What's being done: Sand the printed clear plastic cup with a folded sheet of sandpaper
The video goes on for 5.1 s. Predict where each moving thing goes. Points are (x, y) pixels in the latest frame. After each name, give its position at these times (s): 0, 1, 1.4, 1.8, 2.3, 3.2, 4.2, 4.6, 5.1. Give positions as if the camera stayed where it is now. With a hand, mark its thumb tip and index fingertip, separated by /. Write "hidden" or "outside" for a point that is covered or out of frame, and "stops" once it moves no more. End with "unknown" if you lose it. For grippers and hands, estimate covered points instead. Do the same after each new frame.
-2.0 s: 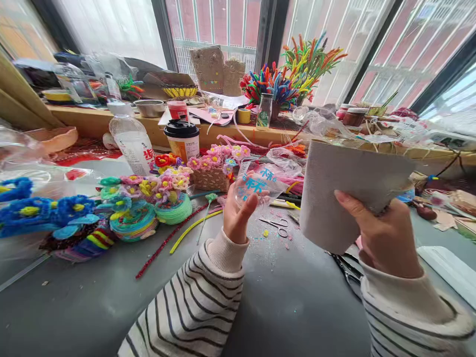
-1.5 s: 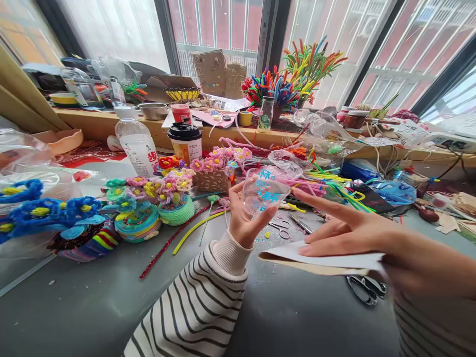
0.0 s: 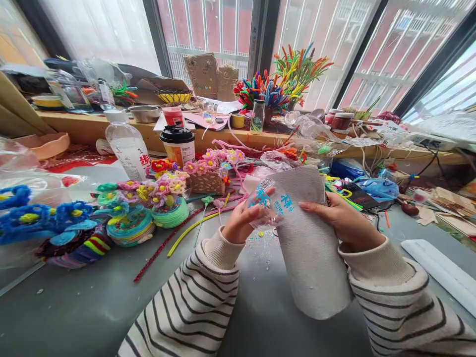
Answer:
clear plastic cup with blue print: (268, 202) (249, 193) (246, 194) (243, 194) stops
folded sheet of sandpaper: (309, 240) (287, 206) (285, 209) (284, 212) (283, 215) (280, 216) (279, 218) (278, 222) (281, 218)
left hand: (259, 209)/(276, 191) (266, 205)/(243, 183) (264, 205)/(240, 182) (260, 203)/(232, 178) stops
right hand: (301, 204)/(295, 198) (309, 213)/(281, 195) (306, 214)/(279, 199) (308, 218)/(278, 201) (308, 219)/(278, 205) (301, 221)/(276, 209) (301, 222)/(277, 210) (299, 223)/(274, 211) (302, 222)/(277, 210)

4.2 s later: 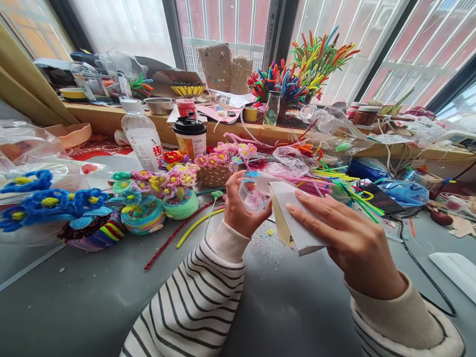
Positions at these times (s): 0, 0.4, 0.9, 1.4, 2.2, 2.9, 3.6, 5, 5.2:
folded sheet of sandpaper: (295, 218) (293, 222) (297, 219) (299, 219) (298, 221) (316, 207) (305, 211) stops
left hand: (274, 203)/(246, 174) (274, 203)/(246, 174) (273, 203)/(246, 173) (274, 204)/(247, 173) (274, 204)/(247, 173) (275, 200)/(244, 177) (280, 200)/(255, 182) (275, 196)/(263, 186) (278, 201)/(261, 185)
right hand: (319, 225)/(294, 210) (317, 225)/(290, 211) (321, 224)/(294, 209) (325, 223)/(295, 209) (324, 226)/(293, 210) (343, 220)/(314, 195) (332, 223)/(301, 200) stops

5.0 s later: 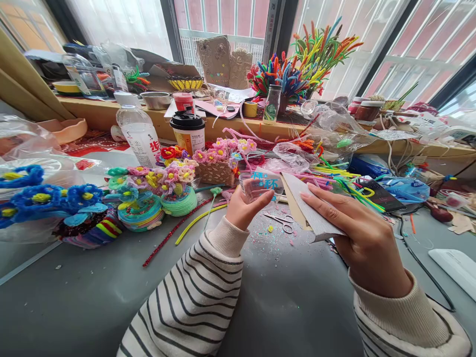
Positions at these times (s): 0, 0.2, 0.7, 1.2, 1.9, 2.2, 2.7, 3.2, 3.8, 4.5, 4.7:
folded sheet of sandpaper: (308, 208) (306, 210) (303, 216) (303, 213) (300, 213) (304, 215) (301, 216) (302, 212) (301, 212) (299, 216) (298, 219)
left hand: (274, 193)/(262, 182) (278, 197)/(260, 181) (276, 198)/(253, 176) (273, 198)/(247, 172) stops
right hand: (338, 219)/(305, 195) (336, 221)/(303, 198) (336, 223)/(301, 203) (335, 222)/(299, 201) (333, 222)/(298, 202) (333, 225)/(298, 205) (333, 225)/(295, 206) (333, 223)/(296, 202) (331, 223)/(297, 201) (328, 224)/(294, 205) (328, 226)/(295, 208)

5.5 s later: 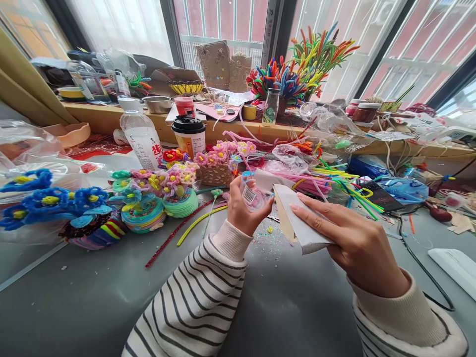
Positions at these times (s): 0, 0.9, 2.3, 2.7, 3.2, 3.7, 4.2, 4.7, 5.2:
folded sheet of sandpaper: (299, 218) (301, 213) (302, 217) (301, 223) (303, 227) (305, 226) (308, 225) (304, 219) (308, 220)
right hand: (330, 225)/(294, 207) (330, 222)/(299, 206) (332, 226)/(296, 208) (335, 227)/(297, 209) (329, 228)/(298, 213) (334, 229)/(299, 212) (336, 228)/(299, 212) (332, 227)/(302, 210) (334, 231)/(305, 214)

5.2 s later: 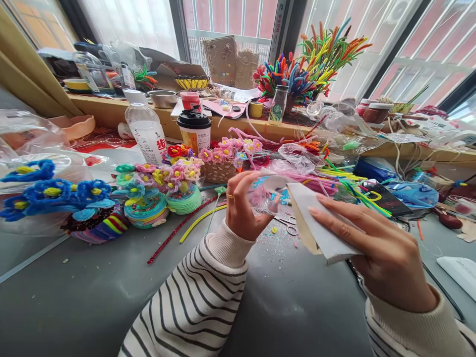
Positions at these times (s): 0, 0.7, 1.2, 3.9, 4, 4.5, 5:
folded sheet of sandpaper: (318, 222) (316, 227) (320, 230) hidden (348, 218) (335, 201) (323, 222)
left hand: (280, 201)/(262, 178) (282, 203)/(260, 176) (283, 205)/(263, 178) (250, 190)/(282, 185) (255, 187)/(278, 183) (260, 183)/(258, 169) (251, 175)/(275, 192)

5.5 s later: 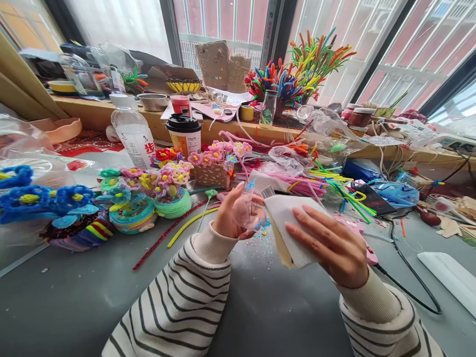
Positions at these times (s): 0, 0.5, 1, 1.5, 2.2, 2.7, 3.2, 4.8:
clear plastic cup with blue print: (254, 205) (252, 209) (249, 212) (252, 213) stops
left hand: (243, 181)/(264, 205) (245, 182)/(263, 209) (248, 186)/(263, 214) (250, 186)/(266, 216) (253, 187)/(268, 218) (249, 186)/(268, 215) (252, 188)/(269, 219) (253, 190)/(272, 220)

